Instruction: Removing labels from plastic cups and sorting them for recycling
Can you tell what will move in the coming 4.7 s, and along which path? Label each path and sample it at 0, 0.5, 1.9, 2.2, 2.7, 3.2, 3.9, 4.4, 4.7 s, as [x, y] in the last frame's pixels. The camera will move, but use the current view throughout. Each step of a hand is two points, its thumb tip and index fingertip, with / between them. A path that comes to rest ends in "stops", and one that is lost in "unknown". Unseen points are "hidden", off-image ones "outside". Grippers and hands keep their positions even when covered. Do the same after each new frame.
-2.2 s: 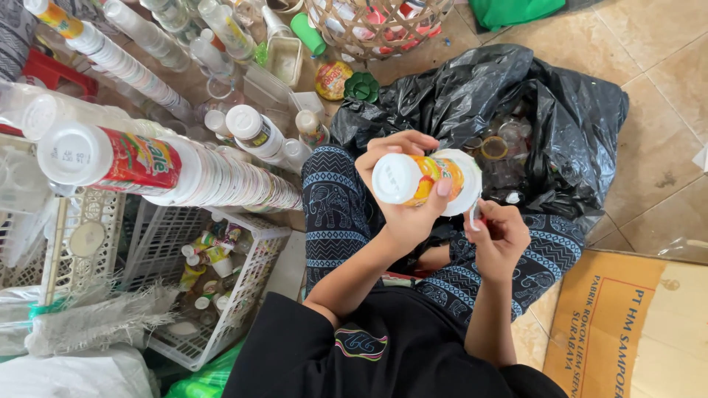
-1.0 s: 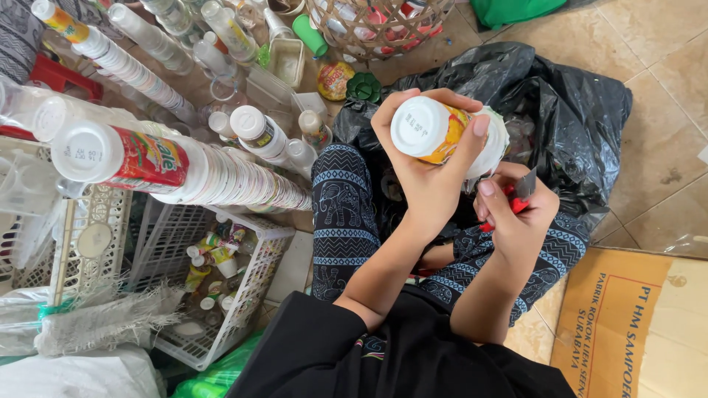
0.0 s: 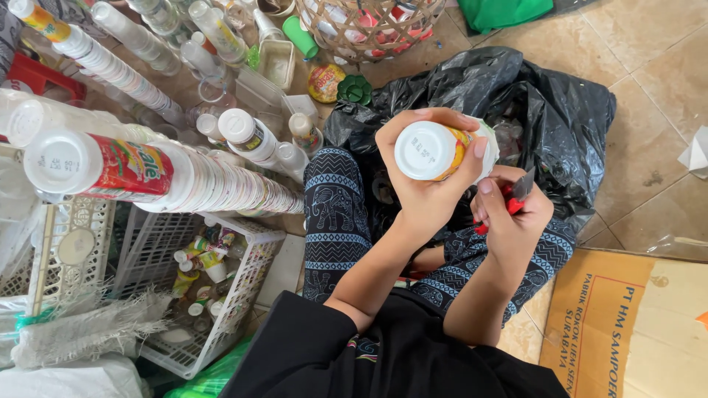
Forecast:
white plastic cup with orange label: [445, 151] [455, 150] [433, 159] [427, 162] [422, 173] [437, 183] [455, 209] [439, 198] [434, 197]
red utility knife: [510, 202] [515, 205] [487, 213] [485, 215] [481, 218] [491, 222] [495, 221] stops
left hand: [482, 147]/[424, 118] [487, 148]/[439, 111] [451, 152]/[417, 104] [449, 157]/[407, 110] [433, 166]/[393, 131] [447, 178]/[408, 137] [473, 218]/[423, 179] [442, 197]/[390, 161] [440, 195]/[396, 150]
right hand: [484, 183]/[489, 175] [495, 188]/[498, 179] [465, 216]/[471, 189] [462, 223]/[475, 210] [462, 223]/[466, 205] [481, 230]/[481, 226] [504, 229]/[493, 229] [497, 227]/[488, 210] [493, 227]/[484, 215]

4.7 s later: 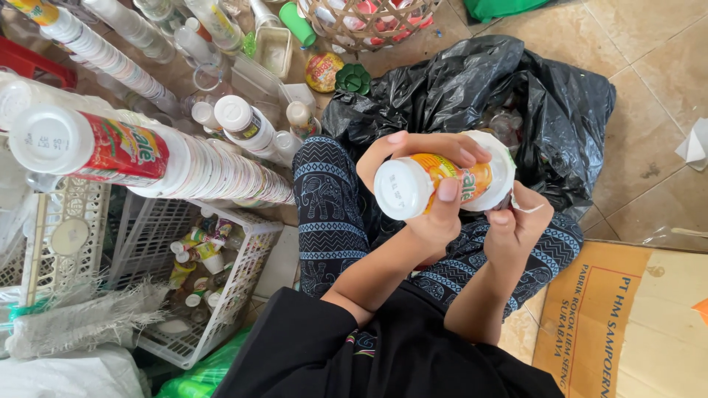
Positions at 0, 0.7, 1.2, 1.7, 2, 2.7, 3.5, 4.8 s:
white plastic cup with orange label: [445, 180] [438, 182] [446, 188] [449, 203] [446, 207] [460, 158] [453, 163] [446, 173]
red utility knife: [506, 207] hidden hidden hidden hidden hidden hidden [486, 209]
left hand: [451, 178]/[406, 131] [451, 194]/[417, 127] [467, 201]/[448, 113] [468, 236]/[487, 152] [462, 247]/[489, 163] [449, 192]/[442, 76] [491, 164]/[465, 119] [480, 186]/[460, 147]
right hand: [500, 214]/[490, 203] [496, 215]/[483, 227] [504, 212]/[479, 228] [509, 208]/[473, 220] [508, 209]/[470, 225] [487, 197]/[481, 211] [493, 185]/[486, 209] [515, 194]/[480, 198]

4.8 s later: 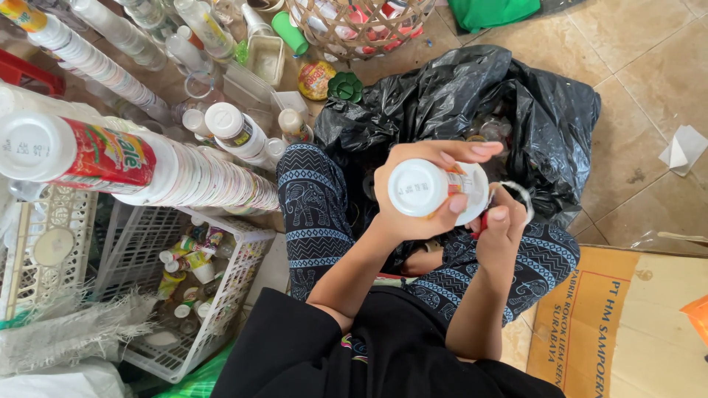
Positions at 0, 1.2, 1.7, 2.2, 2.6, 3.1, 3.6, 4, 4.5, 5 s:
white plastic cup with orange label: [438, 190] [421, 181] [404, 161] [415, 148] [409, 143] [391, 152] [410, 165] [414, 169] [418, 176] [422, 180]
red utility knife: [479, 222] [495, 216] [466, 197] [442, 181] [441, 182] [464, 185] [462, 207] [470, 203] stops
left hand: [471, 204]/[452, 164] [433, 182]/[431, 142] [429, 164]/[409, 116] [451, 158]/[416, 118] [445, 153]/[409, 115] [414, 149]/[379, 115] [423, 153]/[394, 126] [421, 161]/[397, 134] [424, 169]/[401, 138] [442, 185]/[417, 148]
right hand: [507, 208]/[473, 211] [477, 210]/[473, 213] [422, 177]/[431, 165] [398, 190]/[443, 136] [407, 182]/[421, 175] [466, 188]/[446, 195] [446, 207]/[447, 197] [461, 205]/[456, 203] [462, 212]/[456, 219] [470, 210]/[465, 221]

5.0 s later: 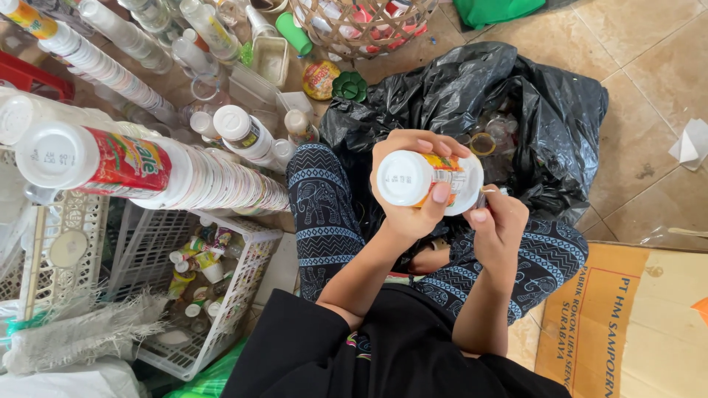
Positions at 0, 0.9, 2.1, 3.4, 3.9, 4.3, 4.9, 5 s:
white plastic cup with orange label: [429, 180] [428, 184] [434, 199] [399, 154] [370, 157] [378, 180] [377, 184] [370, 182]
red utility knife: [481, 202] [478, 203] [487, 207] hidden [449, 194] [442, 216] [448, 203] [440, 209]
left hand: [449, 185]/[423, 148] [452, 191]/[429, 160] [455, 209]/[437, 175] [402, 164]/[383, 105] [357, 192]/[318, 115] [372, 214]/[330, 145] [389, 212]/[328, 160] [384, 210]/[324, 155]
right hand: [477, 208]/[472, 220] [475, 208]/[469, 221] [484, 211]/[473, 228] [429, 162]/[433, 159] [460, 168]/[433, 183] [419, 217]/[424, 202] [426, 193]/[433, 205] [419, 201]/[431, 211]

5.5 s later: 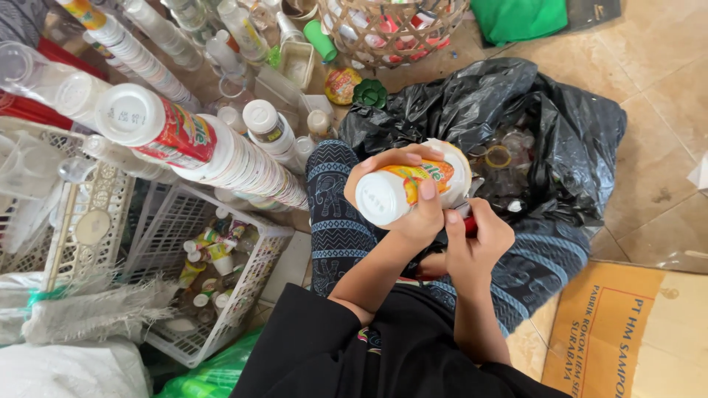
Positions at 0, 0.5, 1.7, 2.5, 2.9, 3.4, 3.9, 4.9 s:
white plastic cup with orange label: [414, 185] [407, 191] [427, 201] [428, 195] [438, 194] [439, 187] [440, 183] [446, 190]
red utility knife: [467, 221] [467, 224] [489, 222] [488, 229] [492, 224] [496, 215] [493, 214] [497, 220]
left hand: [433, 179]/[371, 158] [422, 185]/[362, 164] [457, 209]/[392, 182] [452, 199]/[396, 161] [466, 198]/[412, 161] [475, 190]/[420, 154] [472, 188]/[426, 148] [485, 202]/[435, 162]
right hand: [451, 206]/[454, 214] [450, 205]/[452, 222] [471, 206]/[478, 236] [473, 223]/[475, 237] [479, 224]/[477, 242] [481, 207]/[477, 230] [482, 213]/[477, 233] [483, 210]/[481, 236]

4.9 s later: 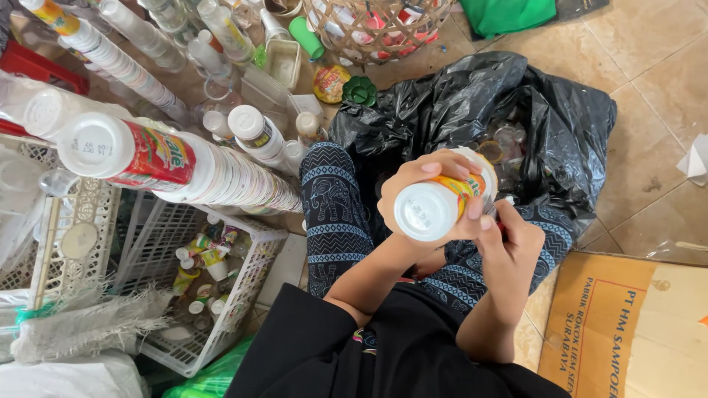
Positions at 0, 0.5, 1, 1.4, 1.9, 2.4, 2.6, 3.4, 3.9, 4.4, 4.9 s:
white plastic cup with orange label: [446, 196] [429, 183] [447, 141] [420, 164] [458, 197] [470, 203] [471, 206] [476, 209] [496, 220] [481, 228] [490, 224]
red utility knife: [498, 223] [491, 207] [492, 230] [476, 233] [478, 251] [482, 261] [485, 266] [494, 267] [510, 263] [525, 258] [539, 254]
left hand: [486, 207]/[434, 168] [446, 185]/[397, 141] [408, 126]/[453, 112] [388, 152]/[426, 100] [482, 226]/[482, 140] [500, 230]/[493, 145] [496, 228]/[491, 136] [510, 234]/[497, 146] [526, 244]/[523, 161] [511, 249]/[489, 168] [528, 242]/[496, 163]
right hand: [483, 214]/[482, 239] [485, 202]/[482, 231] [501, 225]/[496, 198] [485, 239]/[490, 193] [525, 236]/[493, 226] [532, 240]/[511, 245] [535, 248]/[513, 248] [550, 260]/[524, 257] [548, 276]/[519, 273] [553, 267]/[530, 264] [543, 262]/[523, 248]

